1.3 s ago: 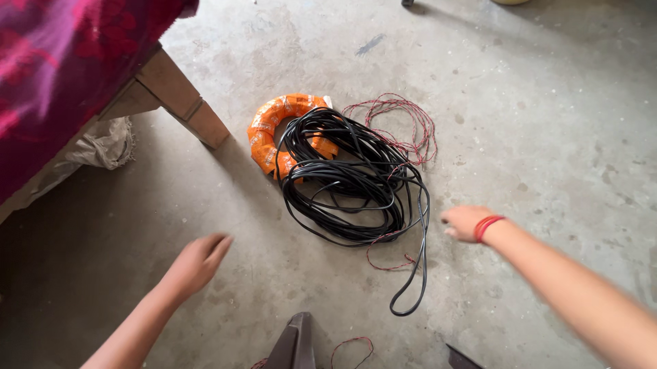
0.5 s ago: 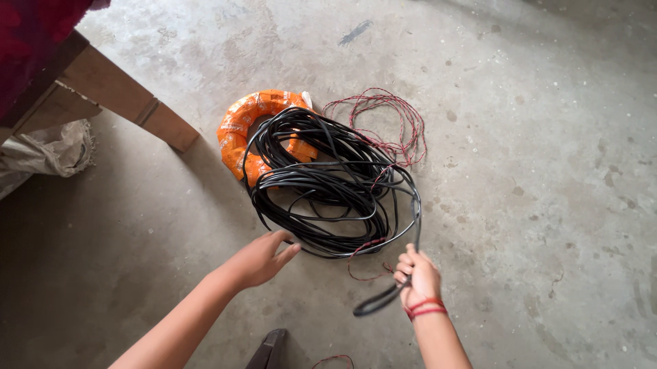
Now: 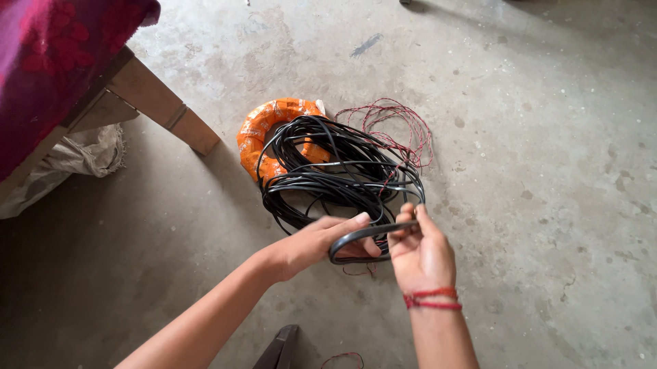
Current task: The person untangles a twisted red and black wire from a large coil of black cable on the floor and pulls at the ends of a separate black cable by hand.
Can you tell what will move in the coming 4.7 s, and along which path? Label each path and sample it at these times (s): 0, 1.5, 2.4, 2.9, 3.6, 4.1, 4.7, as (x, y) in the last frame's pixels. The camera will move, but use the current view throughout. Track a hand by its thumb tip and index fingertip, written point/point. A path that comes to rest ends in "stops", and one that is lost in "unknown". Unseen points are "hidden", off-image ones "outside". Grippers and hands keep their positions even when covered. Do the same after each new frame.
twisted red and black wire: (396, 135) (390, 151) (381, 146) (371, 142) (387, 164) (378, 171) (396, 199)
left hand: (359, 208)/(369, 250) (334, 335)/(297, 345) (295, 276)/(290, 273) (318, 249)/(315, 223) (239, 226)/(236, 240) (309, 265)/(307, 288) (341, 303)/(340, 329)
right hand: (422, 208)/(414, 210) (379, 193)/(383, 189) (355, 163)/(352, 157) (329, 186)/(324, 163) (508, 241)/(554, 212) (343, 273)/(338, 266) (464, 246)/(468, 248)

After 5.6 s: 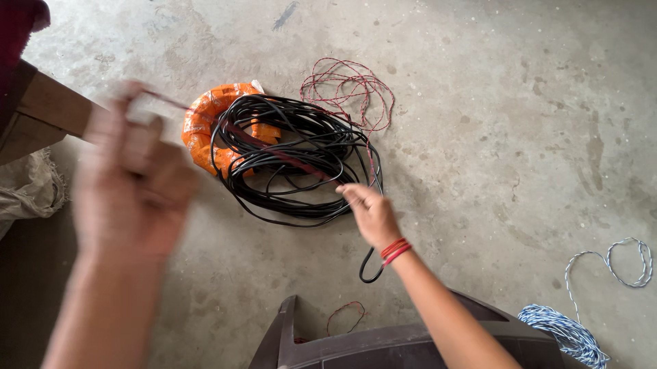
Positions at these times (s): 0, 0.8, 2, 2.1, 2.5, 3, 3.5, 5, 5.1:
twisted red and black wire: (354, 115) (360, 115) (405, 86) (390, 99) (407, 122) (401, 137) (424, 166) (393, 252) (425, 246)
left hand: (115, 113)/(151, 110) (323, 176)/(326, 194) outside outside (413, 84)/(412, 107) (459, 168)/(453, 203) (458, 41)/(473, 92) (484, 146)/(480, 201) (500, 145)/(501, 200)
right hand: (347, 191)/(342, 188) (315, 208)/(330, 198) (402, 172)/(398, 179) (398, 195)/(394, 196) (396, 222)/(388, 211) (468, 184)/(474, 174) (446, 179)/(428, 189) (495, 175)/(507, 163) (515, 161)/(503, 160)

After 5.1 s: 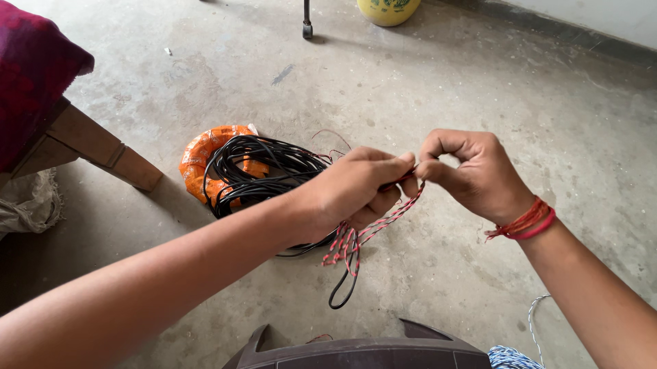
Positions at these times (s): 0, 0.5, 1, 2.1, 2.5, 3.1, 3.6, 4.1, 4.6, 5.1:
twisted red and black wire: (359, 232) (355, 128) (268, 100) (388, 179) (330, 150) (329, 229) (368, 202) (260, 97) (319, 185) (371, 206)
left hand: (405, 154)/(409, 194) outside/(310, 10) (346, 54)/(350, 79) (368, 21)/(373, 66) (296, 3)/(291, 44) (380, 152)/(377, 186) (380, 99)/(373, 129) outside (346, 101)/(350, 130) (368, 110)/(370, 144)
right hand: (421, 169)/(421, 173) (371, 212)/(358, 230) (360, 241)/(340, 231) (421, 156)/(404, 172) (340, 261)/(323, 249) (378, 190)/(384, 183) (423, 121)/(408, 142) (324, 212)/(314, 219) (367, 152)/(360, 135) (401, 147)/(388, 143)

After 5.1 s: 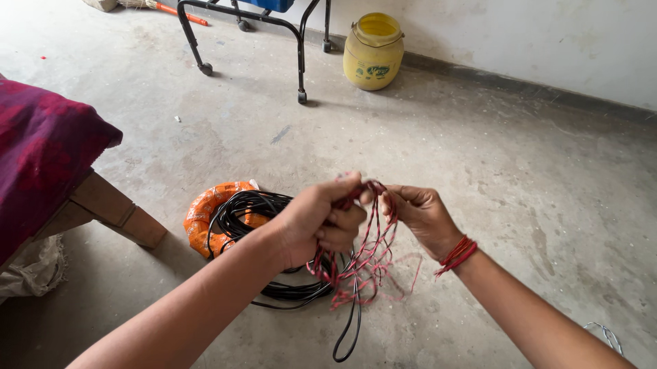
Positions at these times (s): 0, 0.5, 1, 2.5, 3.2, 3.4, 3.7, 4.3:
twisted red and black wire: (364, 256) (297, 160) (327, 237) (337, 227) (279, 155) (210, 153) (322, 252) (372, 223)
left hand: (355, 174)/(358, 203) (228, 73)/(255, 104) (335, 177)/(335, 202) (329, 138)/(346, 165) (235, 60)/(267, 78) (257, 104)/(273, 119) (347, 184)/(355, 207) (346, 146)/(363, 176)
right hand: (387, 200)/(375, 197) (347, 304)/(333, 289) (352, 265)/(348, 262) (355, 220)/(368, 186) (325, 305)/(313, 286) (334, 293)/(314, 272) (366, 220)/(359, 207) (405, 202)/(393, 200)

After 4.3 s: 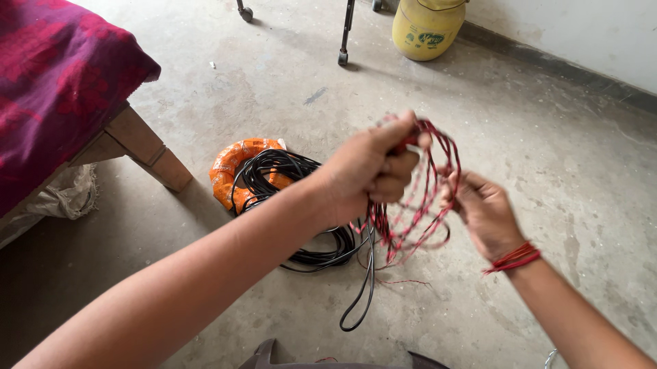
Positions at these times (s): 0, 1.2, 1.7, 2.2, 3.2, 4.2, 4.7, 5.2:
twisted red and black wire: (413, 200) (368, 254) (430, 217) (300, 124) (422, 234) (353, 250) (357, 254) (412, 186)
left hand: (407, 110)/(421, 146) (428, 197)/(416, 231) (430, 127)/(438, 166) (360, 82)/(367, 111) (415, 149)/(419, 182) (412, 194)/(405, 217) (400, 196)/(396, 224) (380, 101)/(395, 139)
right hand: (449, 184)/(435, 180) (415, 226)/(439, 210) (450, 213)/(431, 209) (374, 273)/(354, 245) (450, 200)/(427, 212) (402, 234)/(419, 222) (430, 205)/(422, 201) (425, 206)/(418, 210)

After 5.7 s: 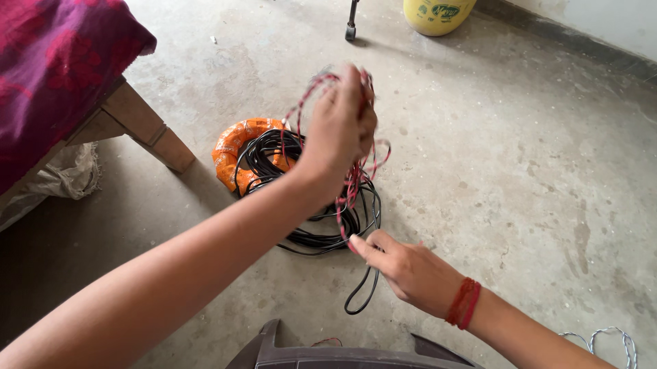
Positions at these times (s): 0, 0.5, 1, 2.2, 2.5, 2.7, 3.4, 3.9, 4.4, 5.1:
twisted red and black wire: (354, 169) (358, 231) (361, 247) (385, 272) (377, 269) (377, 275) (399, 257) (388, 255) (375, 247) (269, 233)
left hand: (352, 70)/(367, 105) (411, 166)/(409, 194) (415, 189)/(416, 224) (416, 169)/(426, 238) (407, 164)/(396, 232) (406, 165)/(402, 233) (409, 220)/(418, 222) (396, 224)/(394, 210) (376, 232)/(370, 224) (249, 254)/(248, 249)
right hand: (380, 262)/(353, 234) (391, 258)/(393, 245) (408, 246)/(399, 237) (407, 235)/(402, 215) (399, 249)/(393, 215) (398, 253)/(389, 221) (419, 225)/(407, 211) (405, 217)/(395, 204) (386, 227)/(374, 208) (371, 275)/(363, 267)

